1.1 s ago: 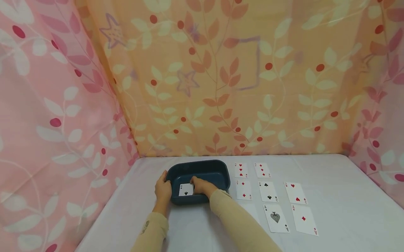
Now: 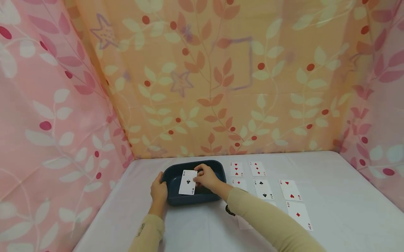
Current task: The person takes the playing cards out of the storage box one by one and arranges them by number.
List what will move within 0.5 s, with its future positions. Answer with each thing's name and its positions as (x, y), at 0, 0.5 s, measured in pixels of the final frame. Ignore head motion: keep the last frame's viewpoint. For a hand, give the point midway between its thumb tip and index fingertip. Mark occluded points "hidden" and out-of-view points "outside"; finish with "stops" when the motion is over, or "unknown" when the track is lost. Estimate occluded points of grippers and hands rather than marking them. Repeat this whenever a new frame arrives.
ace of clubs playing card: (188, 182) (203, 179)
right hand: (192, 176) (207, 172)

